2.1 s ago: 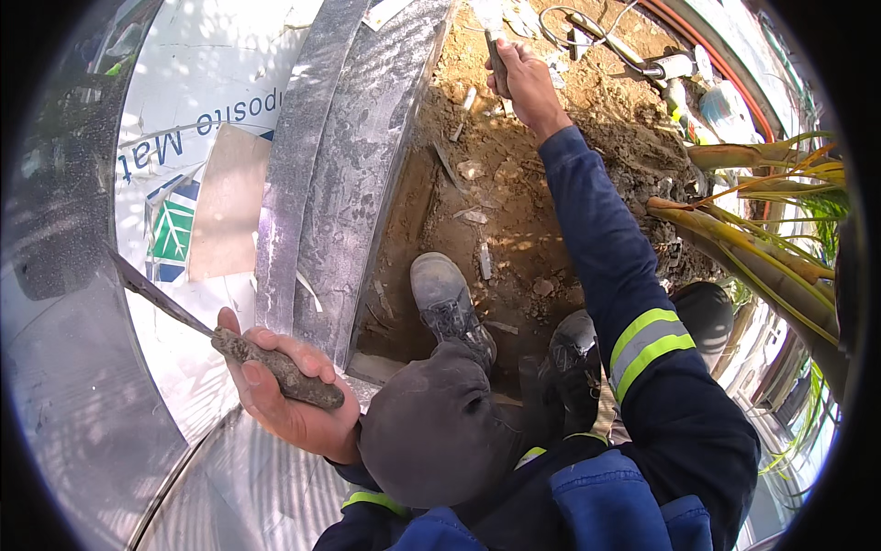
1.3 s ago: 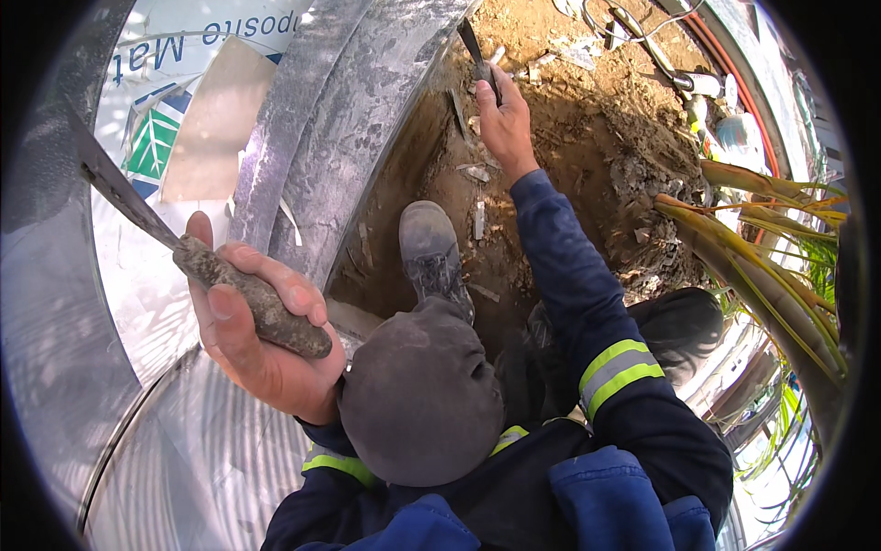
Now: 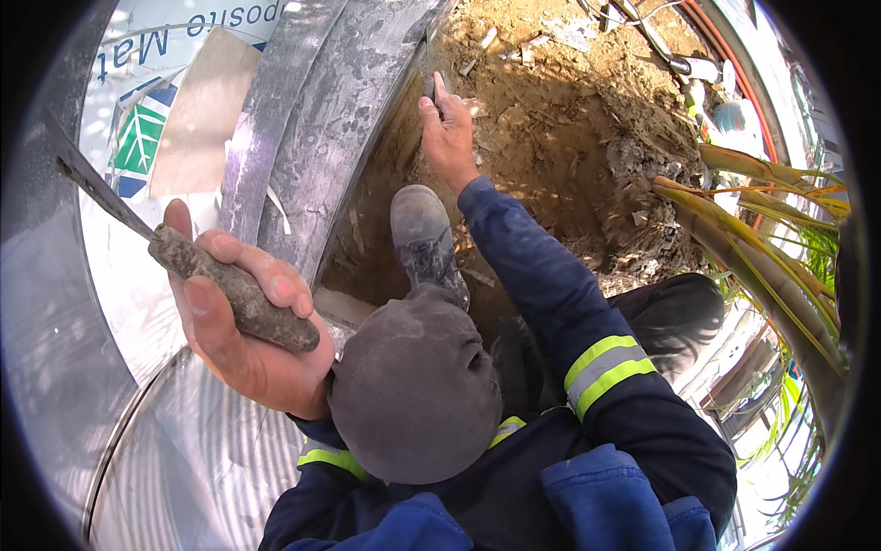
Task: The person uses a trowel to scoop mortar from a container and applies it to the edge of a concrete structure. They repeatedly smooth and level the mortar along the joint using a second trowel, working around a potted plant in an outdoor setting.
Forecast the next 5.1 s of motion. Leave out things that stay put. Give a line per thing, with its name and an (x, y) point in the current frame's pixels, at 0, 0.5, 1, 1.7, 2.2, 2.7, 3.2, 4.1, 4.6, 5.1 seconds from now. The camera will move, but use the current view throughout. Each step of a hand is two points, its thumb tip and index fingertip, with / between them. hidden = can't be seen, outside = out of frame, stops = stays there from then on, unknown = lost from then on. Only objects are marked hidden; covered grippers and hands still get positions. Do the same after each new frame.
wide putty knife: (168, 245) (166, 248) (173, 242) (175, 238) (174, 250) (172, 251) (170, 240) (361, 57) (33, 309) (247, 323)
narrow putty knife: (429, 80) (444, 80) (412, 137) (453, 58) (409, 125) (476, 65) (449, 93) (768, 86) (649, 142) (424, 116)
left hand: (174, 295)/(178, 209) (172, 294)/(177, 212) (177, 289)/(181, 208) (176, 295)/(184, 206) (176, 298)/(178, 211) (173, 300)/(182, 216) (175, 291)/(183, 206) (336, 210)/(270, 109) (140, 402)/(23, 245) unknown
right hand: (421, 102)/(434, 77) (436, 104)/(454, 77) (409, 164)/(420, 133) (458, 84)/(464, 60) (418, 153)/(417, 120) (485, 83)/(481, 64) (459, 107)/(455, 84) (770, 194)/(814, 136) (686, 201)/(685, 141) (432, 142)/(427, 114)

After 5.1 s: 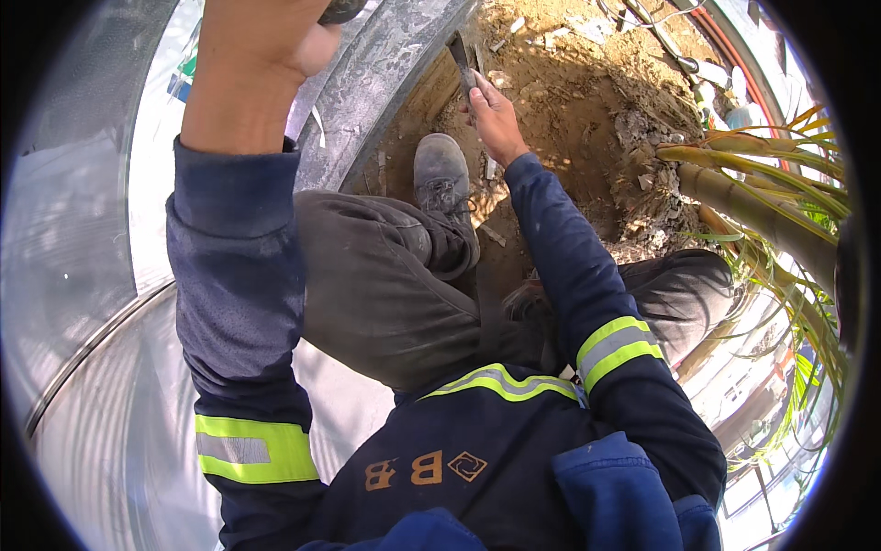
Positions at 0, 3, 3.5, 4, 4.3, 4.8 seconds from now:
wide putty knife: (341, 10) hidden hidden hidden hidden (299, 17)
narrow putty knife: (465, 72) (484, 86) (473, 54) (414, 107) (427, 98) (413, 139)
right hand: (469, 91)/(469, 73) (491, 101)/(493, 85) (471, 69)/(478, 53) (418, 131)/(420, 109) (443, 112)/(434, 102) (423, 138)/(408, 147)

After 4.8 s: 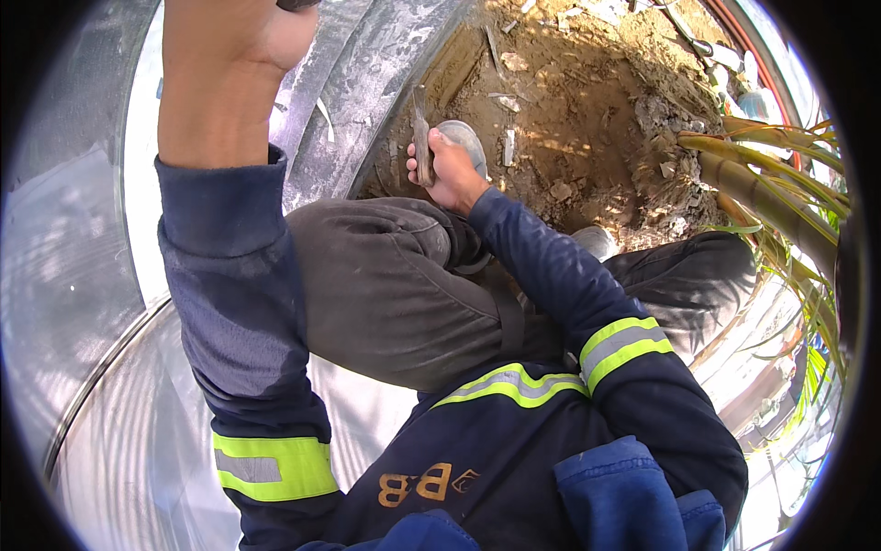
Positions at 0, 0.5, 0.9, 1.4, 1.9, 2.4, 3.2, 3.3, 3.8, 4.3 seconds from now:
wide putty knife: (295, 4) outside outside outside outside outside hidden hidden (775, 96) (803, 134)
narrow putty knife: (420, 129) (412, 111) (454, 53) (503, 62) hidden hidden hidden hidden hidden hidden
right hand: (431, 128)/(416, 139) (419, 113)/(406, 120) (463, 49)/(447, 55) (513, 65)/(498, 71) unknown

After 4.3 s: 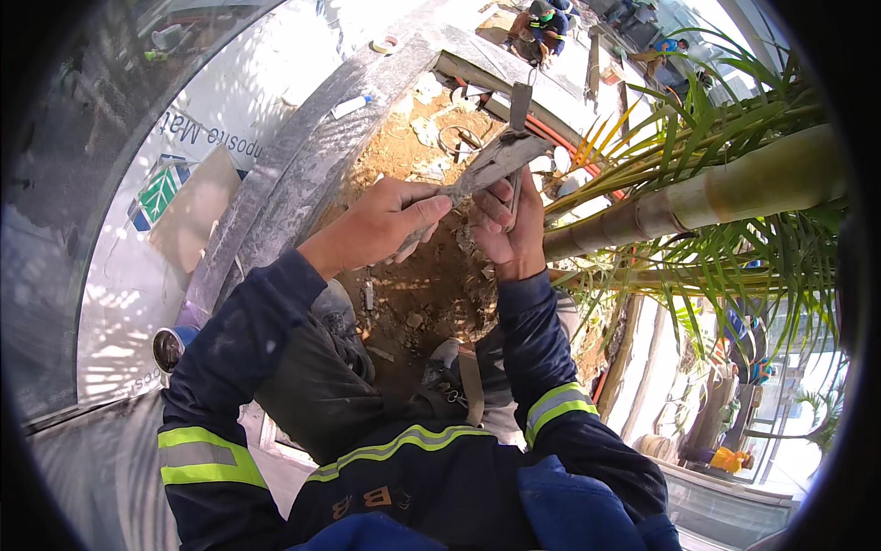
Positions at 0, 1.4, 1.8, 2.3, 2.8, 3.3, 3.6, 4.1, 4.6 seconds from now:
wide putty knife: (472, 180) (480, 179) (469, 177) (379, 122) (385, 151) (386, 169) (340, 169) (265, 176) (180, 283)
narrow putty knife: (519, 116) (554, 131) (549, 133) (501, 195) (494, 149) (483, 175) (475, 181) (332, 248) (322, 271)
left hand: (443, 199)/(427, 232) (452, 196)/(437, 229) (440, 192)/(423, 221) (369, 156)/(350, 127) (369, 180)/(351, 156) (369, 195)/(355, 162) (344, 119)/(323, 106) (272, 113)/(272, 129) (155, 255)/(157, 239)
right hand: (532, 160)/(506, 162) (549, 184)/(518, 176) (550, 181)/(520, 176) (492, 218)/(492, 213) (513, 181)/(514, 142) (510, 201)/(499, 166) (473, 195)/(467, 182) (341, 253)/(330, 254) (327, 281)/(320, 266)

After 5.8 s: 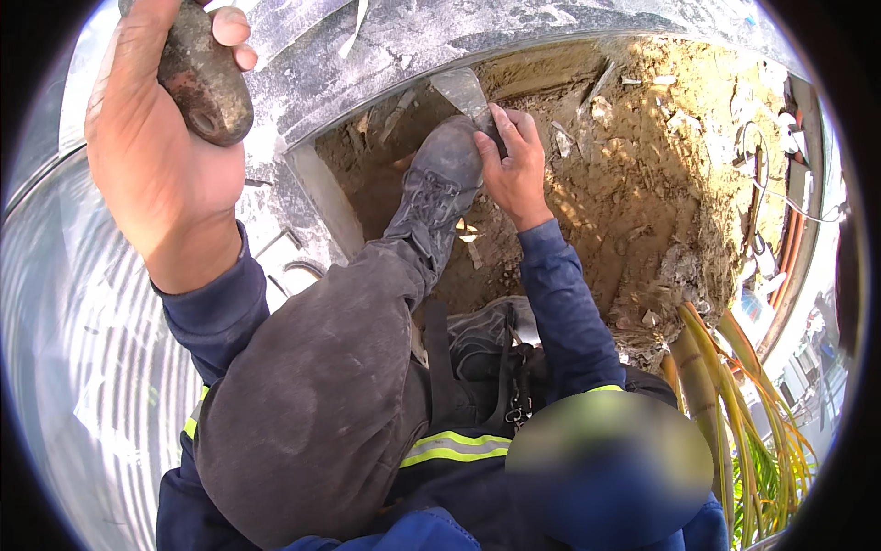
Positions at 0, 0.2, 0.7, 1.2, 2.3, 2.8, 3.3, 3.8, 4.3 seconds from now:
wide putty knife: (200, 66) (202, 74) (212, 76) (221, 73) (208, 79) (145, 116) (367, 146) hidden (148, 37)
narrow putty knife: (478, 113) (487, 106) (464, 114) (584, 83) (438, 163) (515, 115) (606, 116) (753, 58) (730, 81)
right hand: (481, 134)/(495, 103) (478, 132)/(495, 101) (471, 138)/(481, 109) (590, 98)/(581, 92) (452, 182)/(458, 155) (531, 146)/(516, 113) (624, 173)/(623, 87) (756, 102)/(758, 57) (741, 114)/(720, 88)

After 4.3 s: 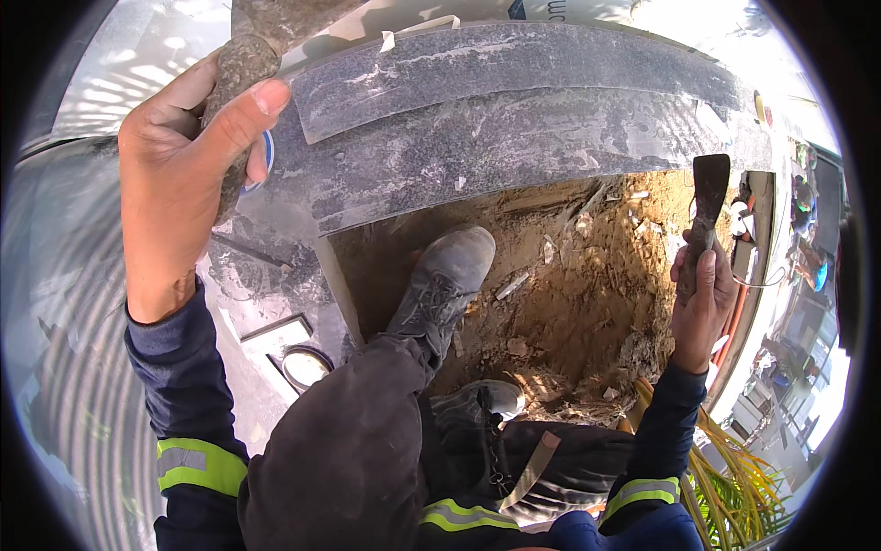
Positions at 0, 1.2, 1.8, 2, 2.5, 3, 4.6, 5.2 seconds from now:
wide putty knife: (251, 62) (298, 89) (392, 203) (386, 198) (350, 230) (473, 297) (510, 334) (583, 395)
narrow putty knife: (703, 223) (579, 150) (650, 276) (622, 242) (692, 279) (700, 422) (723, 377) (717, 416)
left hand: (285, 88)/(279, 77) (366, 50)/(359, 66) (378, 257)/(341, 187) (371, 278)/(331, 203) (345, 304)/(312, 235) (418, 375)/(379, 239) (448, 415)/(436, 287) (496, 454)/(510, 351)
right hand: (706, 251)/(693, 226) (572, 197)/(573, 184) (645, 300)/(645, 284) (636, 252)/(624, 253) (696, 302)/(699, 290) (685, 452)/(729, 427) (700, 416)/(725, 373) (693, 440)/(741, 430)

